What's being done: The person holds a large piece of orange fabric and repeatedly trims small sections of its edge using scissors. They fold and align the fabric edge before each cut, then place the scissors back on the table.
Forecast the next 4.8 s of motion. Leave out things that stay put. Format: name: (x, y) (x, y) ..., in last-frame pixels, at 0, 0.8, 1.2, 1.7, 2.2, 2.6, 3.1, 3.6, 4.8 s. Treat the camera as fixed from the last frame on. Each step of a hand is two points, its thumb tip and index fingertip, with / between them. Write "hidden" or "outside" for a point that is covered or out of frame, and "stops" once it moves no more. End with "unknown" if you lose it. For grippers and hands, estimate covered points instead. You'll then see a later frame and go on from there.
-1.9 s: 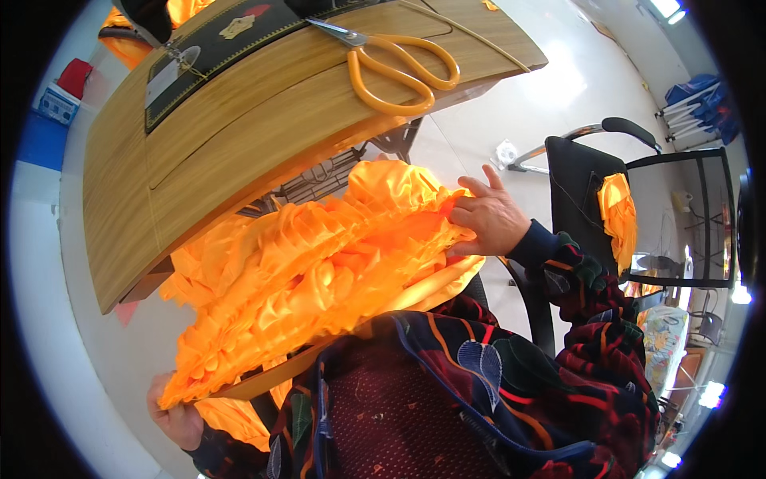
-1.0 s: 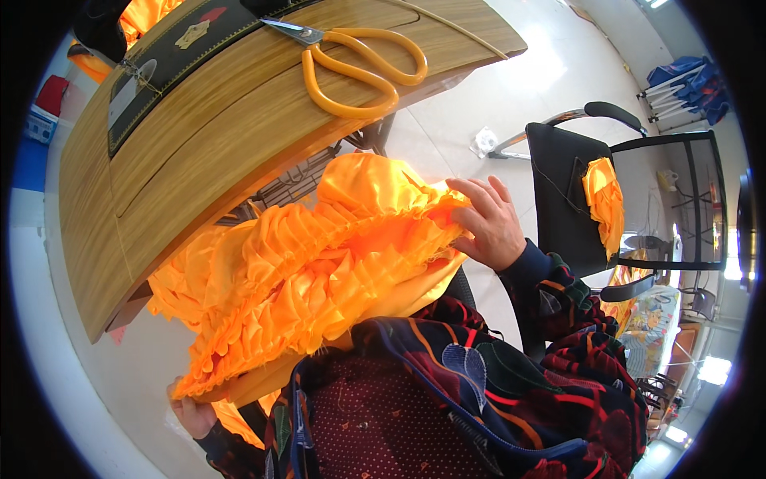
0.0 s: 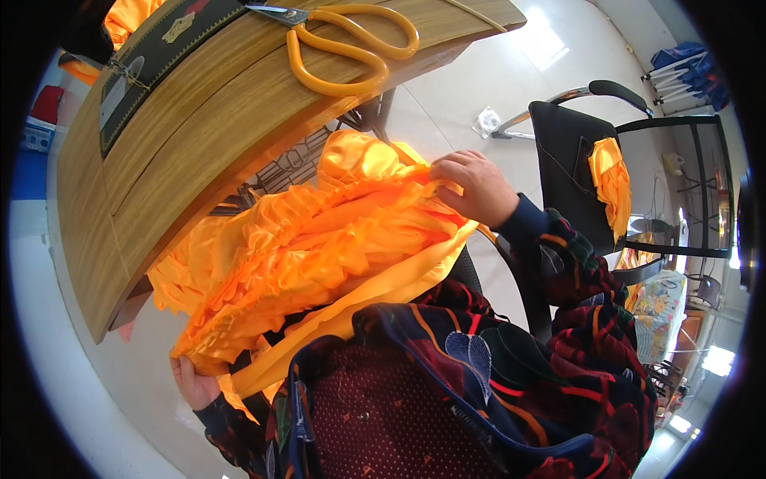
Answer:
large orange satin fabric with band: (323, 261) (333, 252) (332, 252) (344, 244) (343, 242) (313, 254) (292, 266) (262, 282) (234, 292)
left hand: (182, 361)/(177, 344) (195, 360)/(184, 338) (188, 367)/(156, 327) (334, 333)/(315, 282) (324, 308)/(308, 293) (284, 318)/(284, 322) (297, 326)/(302, 327) (312, 336)/(317, 330) (280, 340)/(277, 322)
right hand: (443, 194)/(437, 180) (486, 218)/(473, 205) (486, 200)/(485, 200) (518, 145)/(514, 153) (534, 132)/(529, 138) (481, 140)/(482, 148) (436, 156)/(437, 153) (326, 246)/(303, 228) (280, 309)/(282, 303)

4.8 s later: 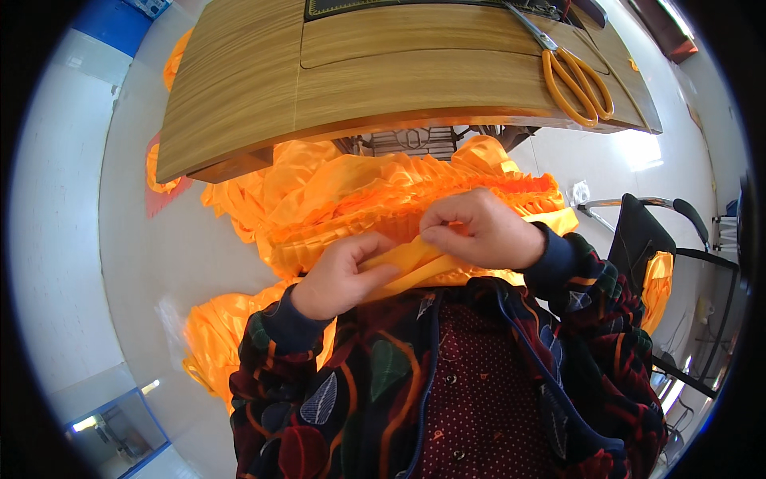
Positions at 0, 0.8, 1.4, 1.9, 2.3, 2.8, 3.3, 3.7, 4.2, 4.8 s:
large orange satin fabric with band: (383, 206) (411, 207) (460, 208) (494, 229) (487, 217) (510, 229) (477, 193) (468, 187) (465, 188) (439, 203)
left hand: (395, 271)/(399, 254) (350, 198)/(343, 198) (428, 261)/(423, 259) (512, 192)/(524, 184) (484, 195)/(481, 187) (508, 204)/(508, 196) (507, 215)/(509, 220) (508, 234)/(510, 226) (506, 229)/(507, 227) (430, 242)/(429, 233)
right hand: (431, 239)/(431, 236) (496, 182)/(498, 176) (520, 266)/(524, 263) (527, 277)/(530, 273) (559, 256)/(565, 254) (553, 268)/(558, 258) (523, 231)/(526, 226) (520, 230)/(525, 228) (523, 228)/(523, 215) (568, 258)/(576, 252)

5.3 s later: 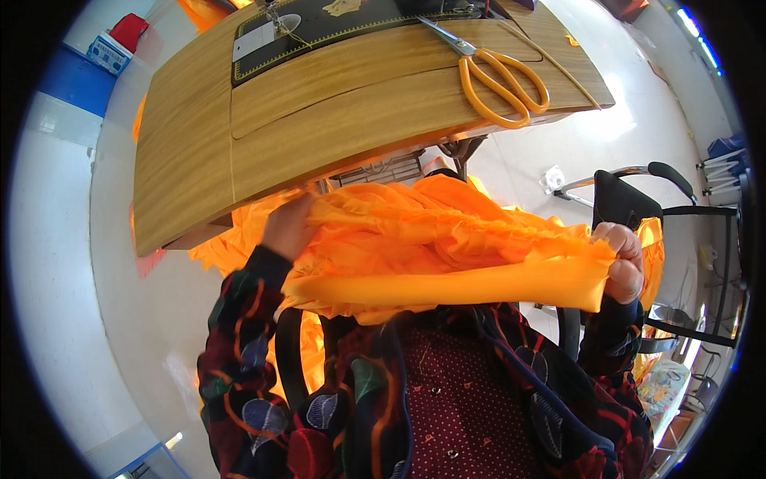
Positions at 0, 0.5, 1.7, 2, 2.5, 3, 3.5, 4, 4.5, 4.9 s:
left hand: (322, 224)/(313, 200) (338, 300)/(326, 270) (354, 317)/(350, 298) (378, 288)/(375, 274) (344, 259)/(345, 261) (348, 264)/(340, 267) (367, 256)/(362, 254) (359, 272)/(355, 268) (361, 263)/(356, 259) (361, 258)/(357, 255)
right hand: (613, 268)/(607, 265) (623, 253)/(618, 252) unknown

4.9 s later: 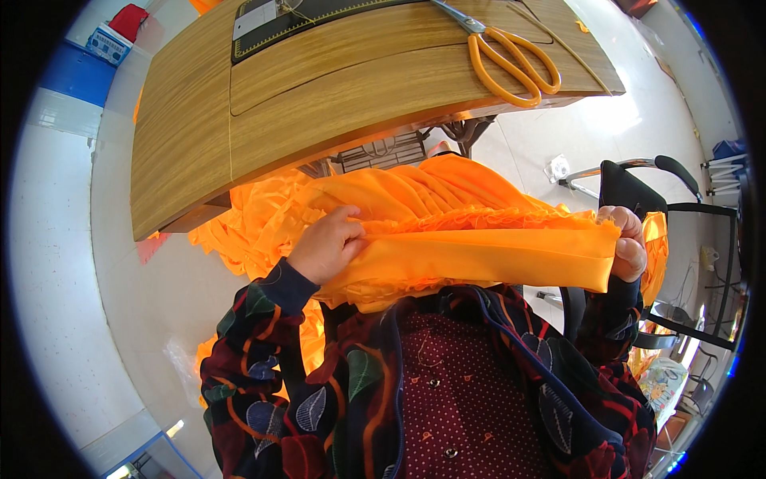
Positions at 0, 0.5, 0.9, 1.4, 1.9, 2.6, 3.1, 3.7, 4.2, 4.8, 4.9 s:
large orange satin fabric with band: (401, 228) (399, 228) (397, 228) (458, 264) (436, 234) (397, 222) (359, 219) (337, 243) stops
left hand: (363, 241)/(359, 238) (358, 245)/(353, 242) (336, 238)/(335, 224) (169, 364)/(121, 329) (349, 290)/(345, 272) (367, 259)/(369, 250) (382, 266)/(386, 258) (321, 297)/(316, 289) (341, 301)/(329, 288) (331, 315)/(332, 317) (329, 307)/(329, 309)
right hand: (619, 244)/(613, 243) (618, 243)/(614, 244) (615, 242)/(608, 242) (667, 204)/(665, 196) (605, 215)/(600, 211) (569, 186)/(569, 164) (385, 275)/(389, 252) (408, 256)/(407, 242) (409, 255)/(408, 243) (411, 248)/(407, 241) (412, 246)/(407, 242)

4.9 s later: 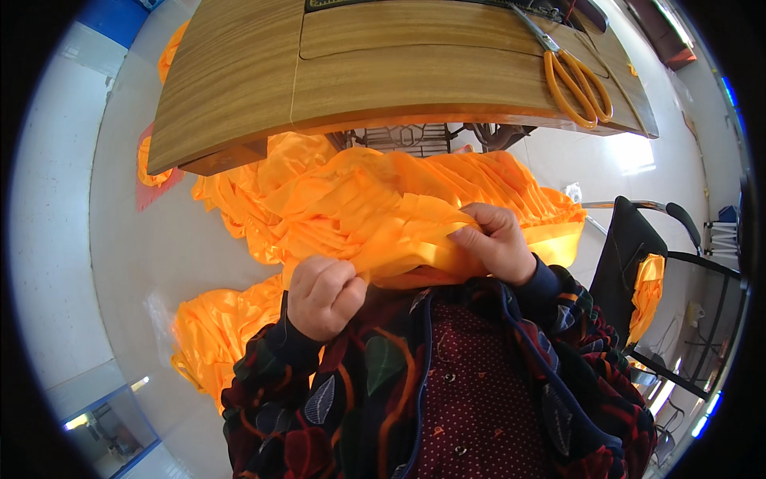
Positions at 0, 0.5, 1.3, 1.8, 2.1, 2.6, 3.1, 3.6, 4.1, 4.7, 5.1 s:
large orange satin fabric with band: (377, 216) (378, 206) (384, 201) stops
left hand: (355, 281)/(358, 282) (407, 263)/(396, 240) (401, 259)/(395, 252) (406, 259)/(404, 250) (403, 254)/(402, 247) (400, 256)/(398, 249) (399, 255)/(395, 250) (396, 257)/(398, 244) (408, 264)/(407, 256) (396, 258)/(394, 257) (399, 263)/(398, 259)
right hand: (452, 233)/(446, 229) (449, 236)/(444, 231) (441, 243)/(442, 238) (431, 255)/(433, 249) (422, 254)/(426, 248) (419, 255)/(423, 249) (425, 256)/(428, 250) (425, 259)/(425, 252) (431, 252)/(436, 249) (479, 307)/(456, 273) (443, 264)/(441, 254)

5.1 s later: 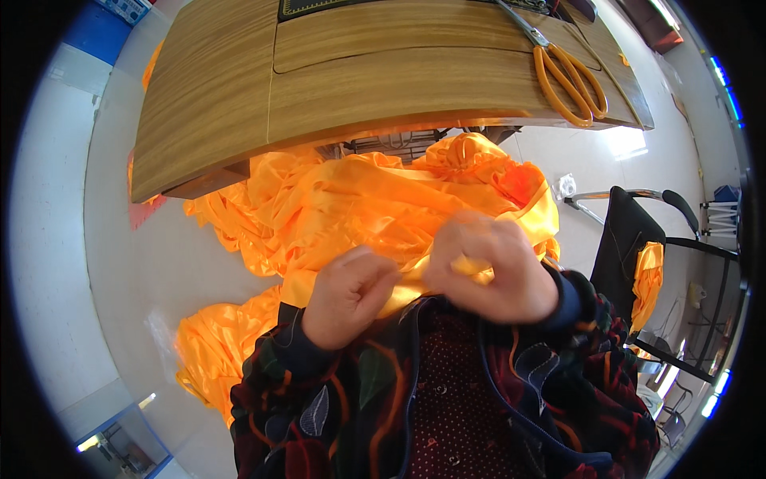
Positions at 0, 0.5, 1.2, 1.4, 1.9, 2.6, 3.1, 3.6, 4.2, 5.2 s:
large orange satin fabric with band: (371, 210) (371, 210) (366, 213) (366, 215) (363, 215) (381, 213) (399, 213) (415, 209) (406, 218) (386, 206)
left hand: (393, 278)/(391, 274) (397, 281)/(392, 272) (394, 288)/(389, 280) (395, 292)/(390, 282) (382, 284)/(375, 280) outside outside outside outside (390, 262)/(401, 225)
right hand: (436, 281)/(434, 272) (422, 264)/(422, 260) (406, 280)/(408, 274) (414, 281)/(415, 282) (425, 266)/(424, 255) outside outside outside outside (449, 299)/(447, 288)

